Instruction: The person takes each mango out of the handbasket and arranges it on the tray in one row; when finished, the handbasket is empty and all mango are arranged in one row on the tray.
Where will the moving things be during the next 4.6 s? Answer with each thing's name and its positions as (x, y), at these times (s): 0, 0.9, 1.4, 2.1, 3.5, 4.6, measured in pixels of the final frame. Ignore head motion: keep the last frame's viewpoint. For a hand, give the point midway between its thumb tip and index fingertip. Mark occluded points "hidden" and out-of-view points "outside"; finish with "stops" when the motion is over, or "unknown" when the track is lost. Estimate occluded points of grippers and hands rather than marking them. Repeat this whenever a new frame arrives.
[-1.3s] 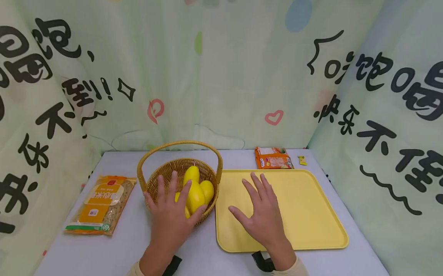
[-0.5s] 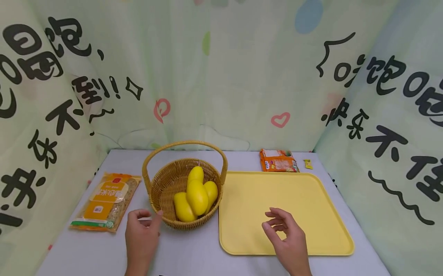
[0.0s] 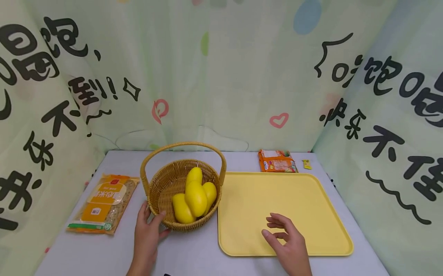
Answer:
yellow mango: (196, 199) (196, 199) (196, 199) (195, 199) (196, 196) (215, 192)
right hand: (271, 219) (247, 198) (206, 197) (193, 199) (197, 195) (215, 194)

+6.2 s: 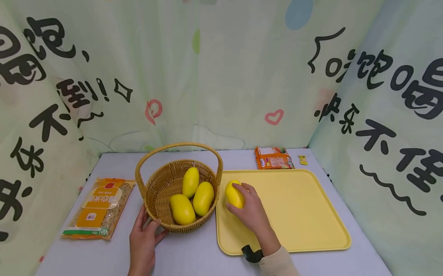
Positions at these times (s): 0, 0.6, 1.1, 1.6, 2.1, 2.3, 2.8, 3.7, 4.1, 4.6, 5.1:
yellow mango: (235, 195) (231, 200) (230, 202) (230, 203) stops
right hand: (236, 193) (232, 199) (230, 202) (232, 200) (235, 200) (239, 199) (241, 194) (191, 201) (179, 204) (179, 207) (178, 210)

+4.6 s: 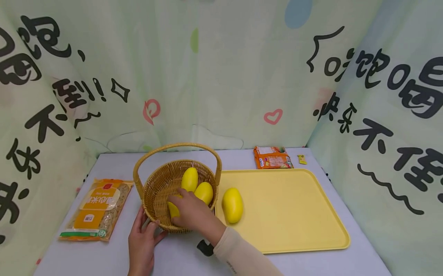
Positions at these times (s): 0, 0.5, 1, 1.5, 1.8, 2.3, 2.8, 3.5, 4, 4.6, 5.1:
yellow mango: (179, 209) (176, 209) (177, 208) (176, 205) (179, 199) (190, 196) (207, 201) (233, 209) (255, 212) (264, 209) (259, 204)
right hand: (177, 207) (177, 211) (177, 210) (178, 206) (182, 198) (192, 194) (210, 197) (235, 202) (257, 205) (265, 200) (259, 197)

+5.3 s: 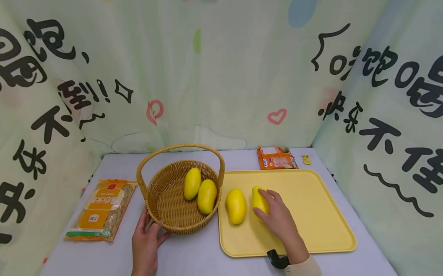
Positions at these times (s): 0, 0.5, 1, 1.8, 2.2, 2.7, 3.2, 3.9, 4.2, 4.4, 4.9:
right hand: (262, 198) (259, 199) (259, 200) (261, 202) (266, 203) (261, 206) (238, 200) (206, 191) (201, 191) (200, 192) (201, 196)

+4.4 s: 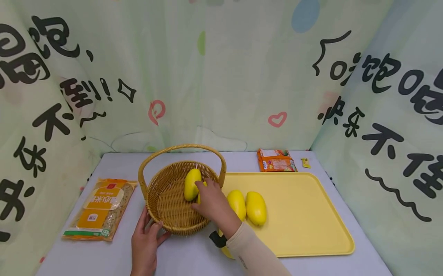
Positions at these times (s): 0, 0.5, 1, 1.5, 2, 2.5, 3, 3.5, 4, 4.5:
yellow mango: (204, 196) (204, 196) (202, 197) (201, 198) (198, 201) (196, 201) (197, 199) (202, 198) (211, 202) (222, 206)
right hand: (201, 193) (201, 197) (201, 201) (200, 202) (197, 206) (196, 205) (198, 201) (204, 200) (211, 204) (221, 208)

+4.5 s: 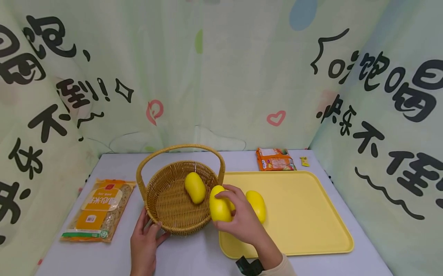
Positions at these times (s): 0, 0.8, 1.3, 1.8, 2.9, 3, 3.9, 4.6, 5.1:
yellow mango: (221, 205) (240, 209) (259, 211) (268, 214) (278, 214) (278, 214) (276, 208) stops
right hand: (220, 208) (240, 211) (257, 212) (267, 214) (276, 213) stops

